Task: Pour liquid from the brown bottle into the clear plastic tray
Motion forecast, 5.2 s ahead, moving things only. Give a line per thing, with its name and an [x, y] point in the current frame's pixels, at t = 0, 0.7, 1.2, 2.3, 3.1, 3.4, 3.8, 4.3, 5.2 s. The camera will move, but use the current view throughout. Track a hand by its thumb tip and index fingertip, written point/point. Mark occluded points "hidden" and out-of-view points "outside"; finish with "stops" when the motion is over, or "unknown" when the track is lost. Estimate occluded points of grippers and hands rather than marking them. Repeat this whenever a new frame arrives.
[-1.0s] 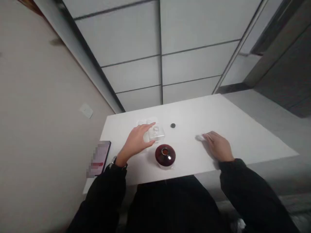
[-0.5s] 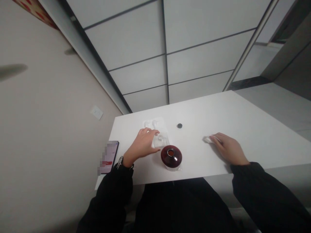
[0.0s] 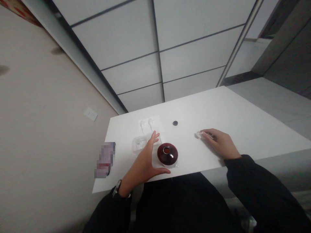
brown bottle: [167, 155] [154, 152] [151, 157] [154, 160] [158, 161] [160, 160] [161, 162] [161, 157] [173, 143]
crumpled white tissue: [199, 135] [182, 154] [173, 160] [174, 159] [167, 157] [174, 154] [170, 147] [179, 159] [201, 135]
left hand: [169, 173]/[155, 131] [161, 162]/[144, 135] [157, 167]/[141, 141] [161, 169]/[146, 147] [167, 170]/[156, 149] [166, 170]/[156, 149] [167, 170]/[157, 149] [170, 165]/[153, 145] [179, 151]/[167, 131]
right hand: [202, 134]/[201, 133] [187, 157]/[183, 154] [181, 170]/[172, 163] [180, 163]/[173, 162] [171, 164]/[165, 159] [178, 158]/[174, 156] [172, 148]/[167, 148] [176, 159]/[170, 153] [201, 137]/[199, 137]

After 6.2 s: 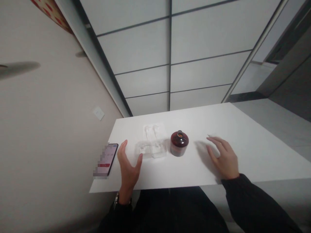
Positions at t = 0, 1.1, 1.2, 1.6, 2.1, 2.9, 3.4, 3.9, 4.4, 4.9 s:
brown bottle: [179, 144] [179, 144] [179, 144] [179, 144] [179, 144] [179, 144] [179, 144] [179, 144] [179, 144] [189, 155]
clear square plastic container: [143, 150] [145, 151] [145, 151] [145, 150] [135, 160] [140, 158] [140, 159] [140, 162] [161, 169] [161, 168]
crumpled white tissue: hidden hidden hidden [209, 133] [201, 142] [188, 156] [170, 174] [219, 148] [233, 151] [233, 151]
small black bottle cap: [180, 131] [186, 126] [188, 127] [185, 130] [183, 133] stops
left hand: [140, 154]/[127, 143] [144, 158]/[138, 146] [144, 158]/[138, 146] [145, 158]/[137, 145] [137, 164]/[130, 152] [141, 165]/[134, 151] [141, 165]/[134, 151] [142, 169]/[136, 156] [160, 178]/[154, 161] [162, 179]/[155, 160]
right hand: [210, 146]/[207, 139] [184, 129]/[183, 125] [185, 129]/[184, 125] [182, 132]/[181, 129] [208, 138]/[206, 132] [192, 169]/[185, 160] [181, 187]/[169, 177] [220, 156]/[219, 147] [173, 152]/[184, 136] [179, 161]/[187, 148]

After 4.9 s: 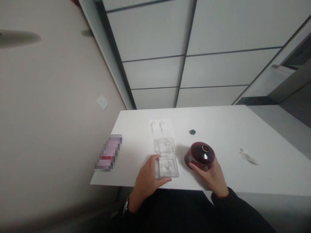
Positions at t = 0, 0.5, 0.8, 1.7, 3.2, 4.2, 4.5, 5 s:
brown bottle: [200, 157] [192, 167] [190, 167] [188, 163] [187, 163] [187, 162] stops
left hand: [167, 179]/[161, 158] [169, 180]/[161, 157] [170, 181]/[162, 157] [172, 182]/[164, 157] stops
right hand: [189, 163]/[198, 149] [190, 172]/[191, 153] [191, 171]/[189, 154] [195, 168]/[185, 150] [196, 165]/[183, 150] [198, 163]/[183, 148] stops

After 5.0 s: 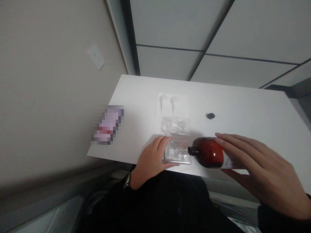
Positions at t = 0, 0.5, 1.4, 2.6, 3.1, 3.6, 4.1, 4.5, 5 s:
brown bottle: [214, 153] [215, 153] [216, 153] [220, 153] [220, 153] [222, 154] [222, 153] [218, 151] [253, 159]
clear square plastic container: [177, 152] [177, 152] [178, 153] [178, 152] [177, 152] [177, 152] [177, 152] [177, 151] [149, 133]
left hand: [178, 166]/[172, 139] [178, 166]/[173, 139] [178, 166]/[173, 139] [178, 165]/[173, 139] [177, 165]/[172, 139] [178, 165]/[172, 140] [178, 166]/[172, 140] [177, 164]/[171, 141] [152, 143]/[145, 123]
right hand: [226, 155]/[218, 136] [228, 156]/[220, 136] [230, 156]/[221, 138] [234, 157]/[223, 139] [234, 160]/[225, 139] [239, 161]/[229, 140] [237, 160]/[228, 140] [216, 159]/[220, 134] [239, 170]/[256, 143]

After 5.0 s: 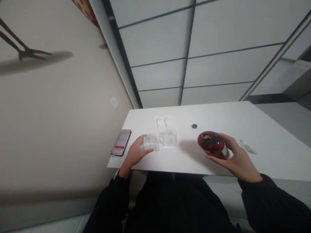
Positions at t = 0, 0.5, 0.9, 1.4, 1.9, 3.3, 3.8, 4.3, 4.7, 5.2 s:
brown bottle: [213, 145] [217, 149] [207, 149] [199, 147] [194, 147] [192, 146] stops
clear square plastic container: [150, 142] [152, 144] [172, 154] [176, 154] stops
left hand: [152, 149]/[147, 136] [154, 150]/[149, 137] [173, 165]/[167, 147] [176, 163]/[170, 147] stops
right hand: [207, 154]/[213, 135] [211, 157]/[218, 139] [204, 157]/[206, 140] [205, 151]/[197, 136] [203, 150]/[191, 137] [201, 146]/[186, 136] stops

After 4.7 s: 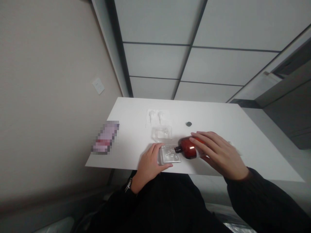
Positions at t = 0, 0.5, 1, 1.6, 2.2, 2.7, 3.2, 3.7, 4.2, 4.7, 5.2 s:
brown bottle: [192, 148] [192, 147] [204, 144] [211, 147] [216, 144] [204, 140] [193, 140] [190, 139] stops
clear square plastic container: [162, 133] [162, 133] [162, 133] [162, 133] [169, 138] [171, 143] stops
clear square plastic container: [170, 154] [169, 154] [148, 148] [150, 135] [159, 137] [159, 142] stops
left hand: [171, 165]/[165, 146] [170, 165]/[165, 146] [149, 156]/[144, 140] [155, 143]/[152, 121] [165, 144]/[166, 124] [166, 151]/[165, 126] stops
right hand: [201, 148]/[189, 137] [200, 148]/[189, 136] [199, 153]/[201, 133] [204, 152]/[204, 137] [226, 147]/[213, 129] [197, 149]/[205, 131] [191, 146]/[191, 129] [191, 143]/[186, 128] [194, 143]/[185, 129] stops

